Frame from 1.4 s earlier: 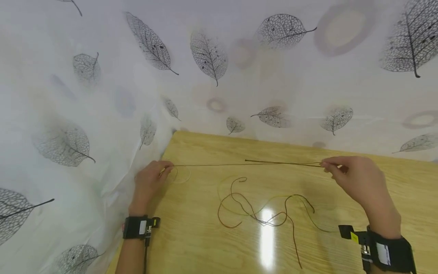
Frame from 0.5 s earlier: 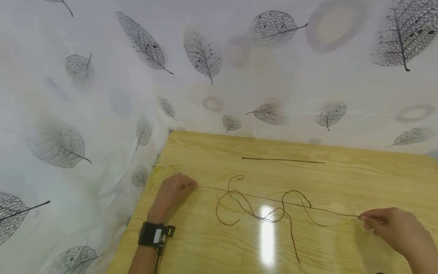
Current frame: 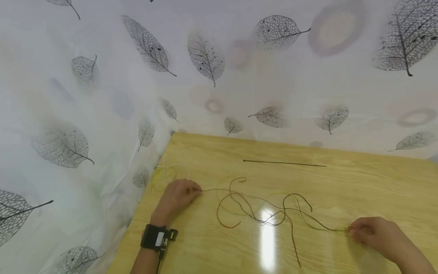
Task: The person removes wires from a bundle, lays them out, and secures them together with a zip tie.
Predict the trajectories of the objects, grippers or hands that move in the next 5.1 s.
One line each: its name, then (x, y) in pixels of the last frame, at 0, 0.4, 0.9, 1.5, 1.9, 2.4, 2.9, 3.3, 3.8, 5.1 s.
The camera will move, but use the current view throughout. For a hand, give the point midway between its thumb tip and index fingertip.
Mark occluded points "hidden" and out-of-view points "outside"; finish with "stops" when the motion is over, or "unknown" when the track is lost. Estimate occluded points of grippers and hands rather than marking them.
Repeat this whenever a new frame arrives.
brown wire: (275, 206) (275, 198) (274, 184) (269, 182) (269, 182) (270, 183) (272, 186) (272, 191) (273, 194) (274, 205)
left hand: (201, 193) (205, 196) (206, 199) (214, 199) (247, 218) (256, 231) (254, 232) (250, 237) (248, 214) (203, 189)
right hand: (348, 231) (344, 232) (341, 232) (340, 230) (337, 215) (317, 206) (318, 211) (325, 211) (331, 212) unknown

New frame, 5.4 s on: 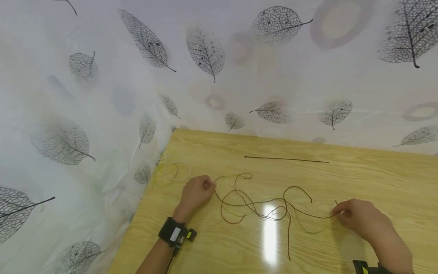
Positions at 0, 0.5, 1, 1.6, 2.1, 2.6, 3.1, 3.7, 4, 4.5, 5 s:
brown wire: (272, 200) (271, 201) (267, 203) (267, 203) (267, 203) (265, 202) (264, 198) (265, 202) (265, 203) (255, 203) (255, 203)
left hand: (213, 186) (218, 188) (219, 188) (226, 181) (250, 193) (247, 196) (244, 194) (236, 192) (241, 193) (193, 167) (164, 164)
right hand: (335, 216) (334, 208) (331, 206) (332, 202) (293, 193) (283, 194) (286, 193) (294, 198) (289, 193) (290, 196) (291, 197)

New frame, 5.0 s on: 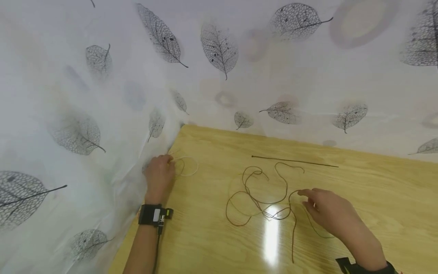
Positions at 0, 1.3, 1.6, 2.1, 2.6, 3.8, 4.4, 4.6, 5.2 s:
yellow wire: (175, 166) (194, 159) (207, 164) (223, 181) (235, 175) (265, 184) (278, 197) (278, 197) (273, 198)
left hand: (172, 159) (197, 153) (218, 169) (228, 182) (209, 173) (192, 172) (215, 186) (215, 188) (208, 182)
right hand: (300, 199) (259, 190) (248, 179) (237, 187) (264, 186) (338, 201) (346, 214) (344, 213) (338, 206)

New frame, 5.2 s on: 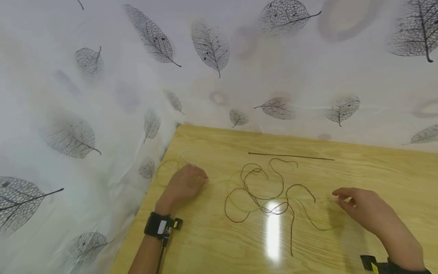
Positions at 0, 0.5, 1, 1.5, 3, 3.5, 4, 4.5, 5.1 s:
white wire: (188, 158) (188, 158) (186, 168) (173, 167) (211, 159) (228, 161) (258, 173) (275, 185) (274, 198)
left hand: (205, 180) (192, 155) (184, 154) (175, 143) (183, 158) (180, 160) (191, 167) (200, 177) (207, 185)
right hand: (334, 199) (304, 194) (286, 193) (278, 191) (251, 162) (280, 166) (327, 182) (348, 197) (339, 205)

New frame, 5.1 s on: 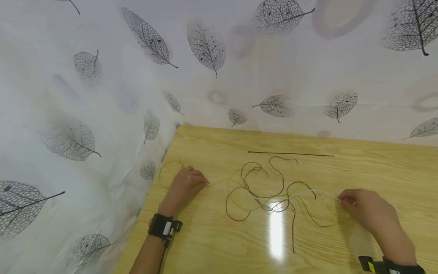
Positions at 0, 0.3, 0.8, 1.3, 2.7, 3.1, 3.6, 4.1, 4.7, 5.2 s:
white wire: (272, 196) (271, 205) (269, 207) stops
yellow wire: (169, 171) (169, 171) (169, 171) (169, 171) (171, 165) (171, 162) (171, 164) (181, 174) (195, 177) (194, 176)
left hand: (207, 185) (208, 185) (209, 185) (210, 185) (179, 175) (176, 173) (171, 166) (179, 156) (203, 165) (208, 166)
right hand: (338, 202) (333, 203) (330, 205) (323, 197) (318, 192) (316, 191) (314, 191) (284, 187) (212, 172) (204, 165)

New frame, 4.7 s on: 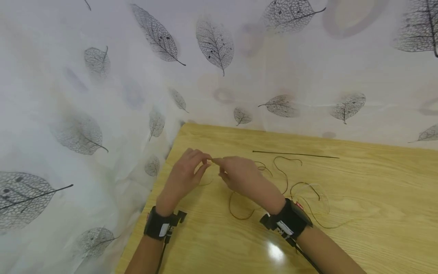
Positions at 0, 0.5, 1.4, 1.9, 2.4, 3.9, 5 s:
yellow wire: (207, 172) (209, 172) (238, 165) (271, 181) (278, 189) (278, 197) (278, 206)
left hand: (209, 163) (214, 164) (203, 167) (213, 176) unknown
right hand: (218, 170) (210, 163) (278, 165) (333, 185) (342, 193) (332, 203) (327, 200)

